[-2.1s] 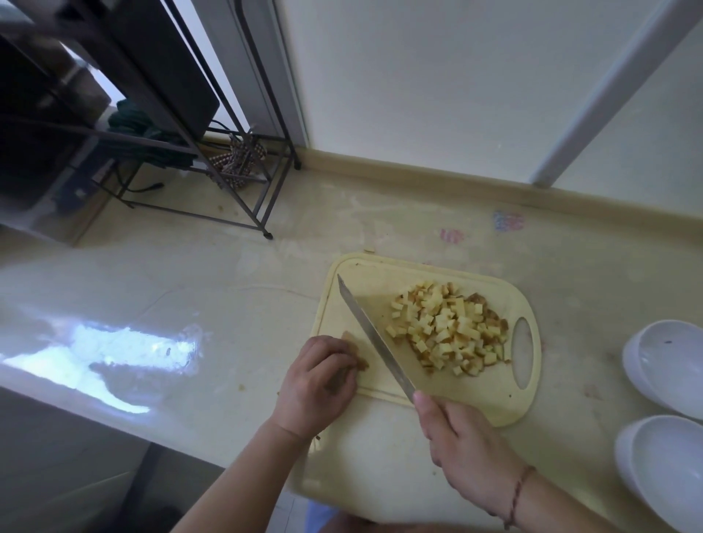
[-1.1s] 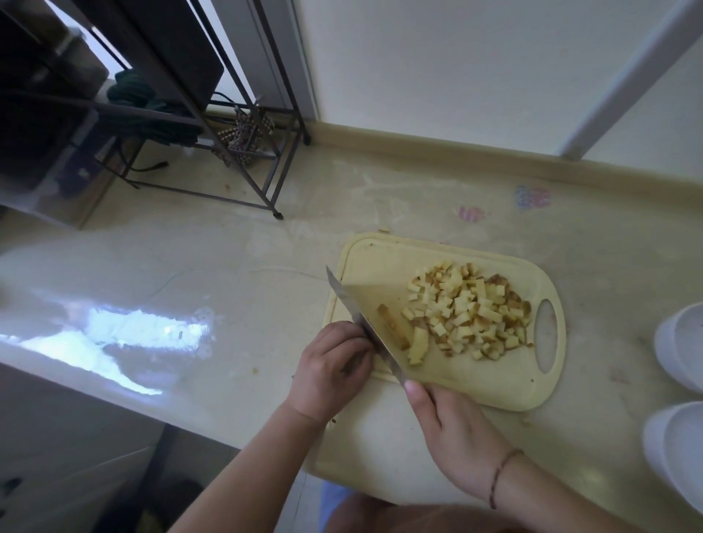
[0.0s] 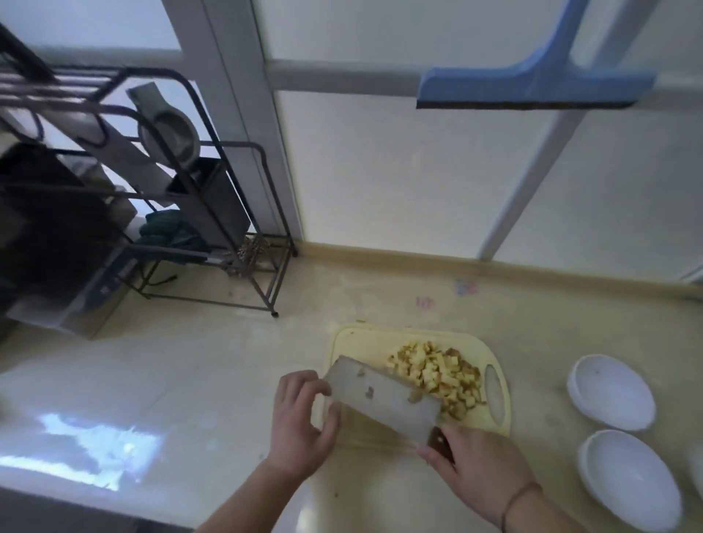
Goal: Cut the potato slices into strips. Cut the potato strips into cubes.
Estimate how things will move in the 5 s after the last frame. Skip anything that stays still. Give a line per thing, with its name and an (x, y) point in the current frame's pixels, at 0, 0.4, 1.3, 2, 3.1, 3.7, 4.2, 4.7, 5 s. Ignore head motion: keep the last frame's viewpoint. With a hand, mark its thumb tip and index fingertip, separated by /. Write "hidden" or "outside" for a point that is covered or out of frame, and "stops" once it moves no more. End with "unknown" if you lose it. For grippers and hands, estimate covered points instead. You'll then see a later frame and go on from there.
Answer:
steel cleaver with dark handle: (387, 402) (384, 428) (472, 446) (512, 407) (493, 415) (481, 419) (501, 435) (509, 449) (514, 456)
batch of potato cubes: (442, 374) (442, 374) (442, 374) (442, 374) (452, 384) (453, 385) (472, 390) (486, 404) (489, 421)
left hand: (335, 400)/(329, 393) (369, 385)/(358, 387) (375, 340)/(368, 340) (462, 405)/(449, 362) (467, 389)/(449, 348) (472, 387)/(455, 347) (474, 387)/(467, 348) (492, 426)/(492, 362) (508, 459)/(528, 396)
right hand: (444, 458)/(427, 423) (385, 471)/(417, 430) outside (531, 460)/(523, 478) (506, 461)/(510, 491) (495, 447)/(498, 485) (515, 466)/(531, 509) (522, 485)/(537, 526) (525, 483)/(543, 529)

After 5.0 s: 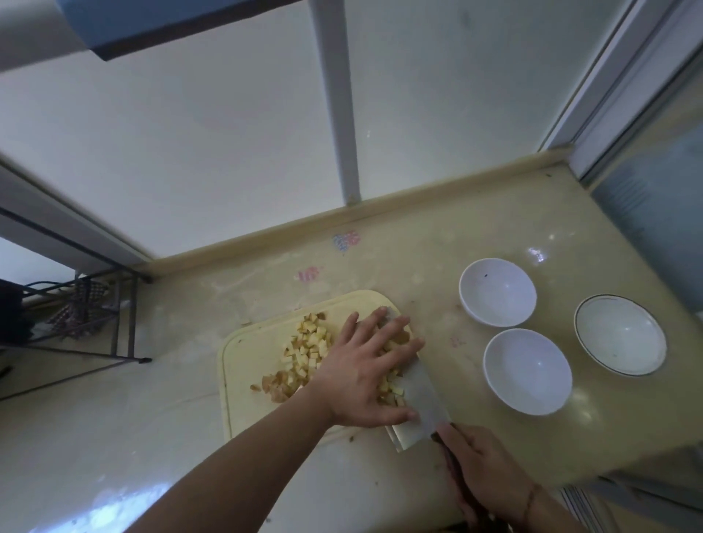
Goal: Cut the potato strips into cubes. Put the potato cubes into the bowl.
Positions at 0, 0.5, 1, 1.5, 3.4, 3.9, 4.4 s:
steel cleaver with dark handle: (420, 401) (416, 403) (411, 397) (409, 397) hidden (446, 350) (396, 366)
batch of potato cubes: (392, 376) (388, 379) (383, 381) (381, 381) hidden (491, 297) (491, 297)
batch of potato cubes: (312, 346) (312, 346) (312, 346) (312, 346) (312, 346) (312, 346) (338, 364)
left hand: (415, 408)/(419, 335) (410, 403)/(411, 351) (405, 409)/(406, 348) (401, 402)/(402, 351) (517, 294)/(521, 296) (347, 302)/(345, 287) (344, 366)/(332, 328)
right hand: (438, 421)/(455, 465) (432, 424)/(450, 476) (428, 420)/(444, 469) (425, 419)/(440, 466) unknown

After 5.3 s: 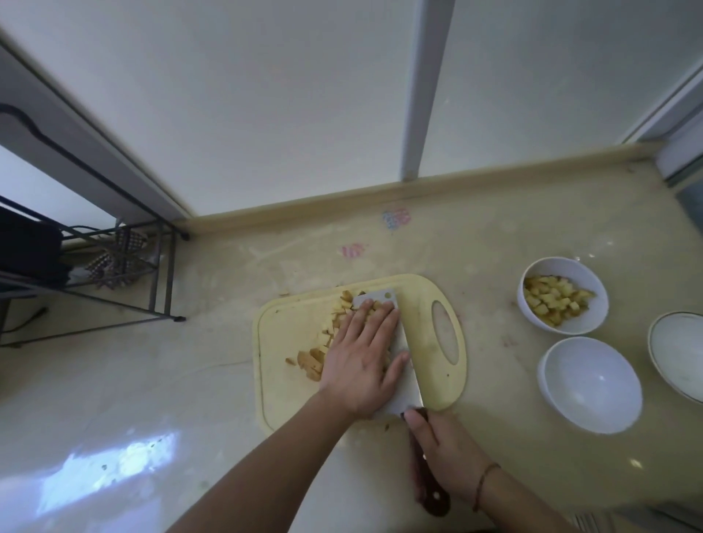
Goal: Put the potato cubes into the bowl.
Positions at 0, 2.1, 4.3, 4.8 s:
batch of potato cubes: (362, 341) hidden hidden (576, 379)

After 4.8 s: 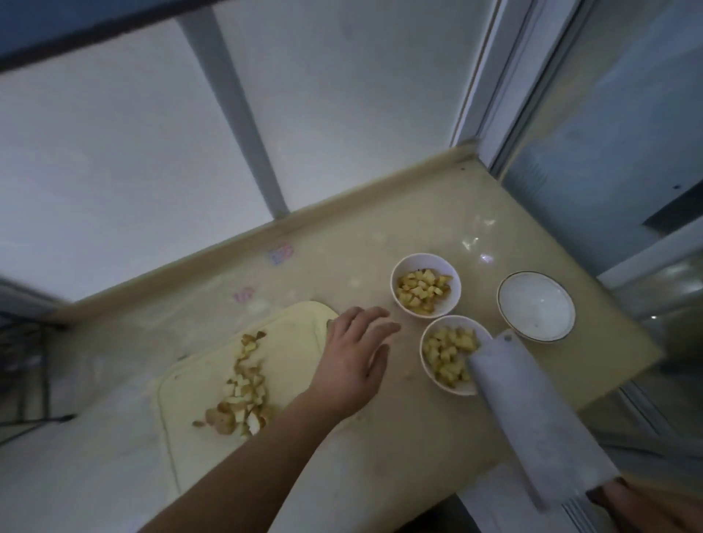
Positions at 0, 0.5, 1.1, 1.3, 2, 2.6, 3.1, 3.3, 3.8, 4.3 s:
steel cleaver with dark handle: hidden (355, 363) (280, 366) (289, 383) (305, 411) (309, 411) (316, 416) (317, 418) (308, 420) (309, 420)
batch of potato cubes with peel: (242, 401) (242, 401) (254, 404) (255, 407) (268, 388) (278, 392) (295, 391) stops
left hand: (382, 346)/(394, 326) (238, 384)/(227, 347) (288, 420)/(238, 371) (281, 405)/(234, 370) (261, 382)/(250, 352) (296, 403)/(265, 346) (313, 399)/(301, 361) (311, 395)/(299, 367) (303, 395)/(288, 359) (304, 392)/(299, 373)

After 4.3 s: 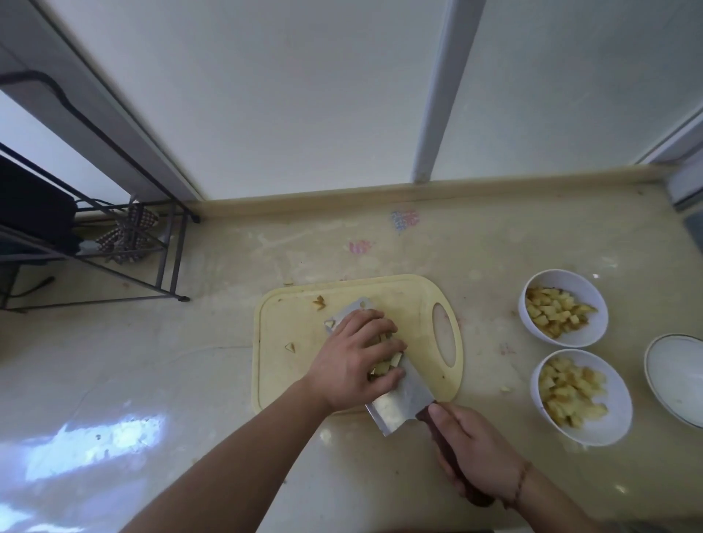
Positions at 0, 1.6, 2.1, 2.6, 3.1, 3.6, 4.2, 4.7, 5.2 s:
steel cleaver with dark handle: (401, 392) hidden hidden hidden (416, 350) (368, 360) (362, 364) stops
batch of potato cubes with peel: (383, 360) hidden hidden (557, 306) stops
few small potato bits: hidden hidden hidden (342, 380) (342, 380) (343, 374) (345, 366) stops

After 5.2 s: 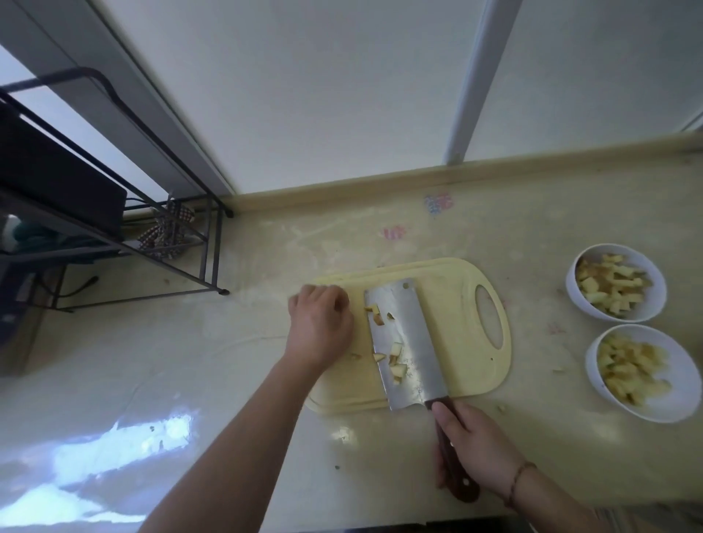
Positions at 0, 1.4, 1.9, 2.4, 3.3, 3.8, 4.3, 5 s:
steel cleaver with dark handle: (408, 349) (674, 456) outside outside outside outside (636, 352) (418, 317)
few small potato bits: (391, 352) (600, 418) hidden hidden hidden hidden hidden hidden
left hand: (337, 311)/(339, 311) (635, 457)/(637, 373) outside (702, 390)/outside (673, 366)/(685, 336) (676, 369)/(692, 343) (491, 320)/(501, 295) (328, 401)/(329, 374)
right hand: (434, 405)/(432, 428) outside/(641, 513) unknown

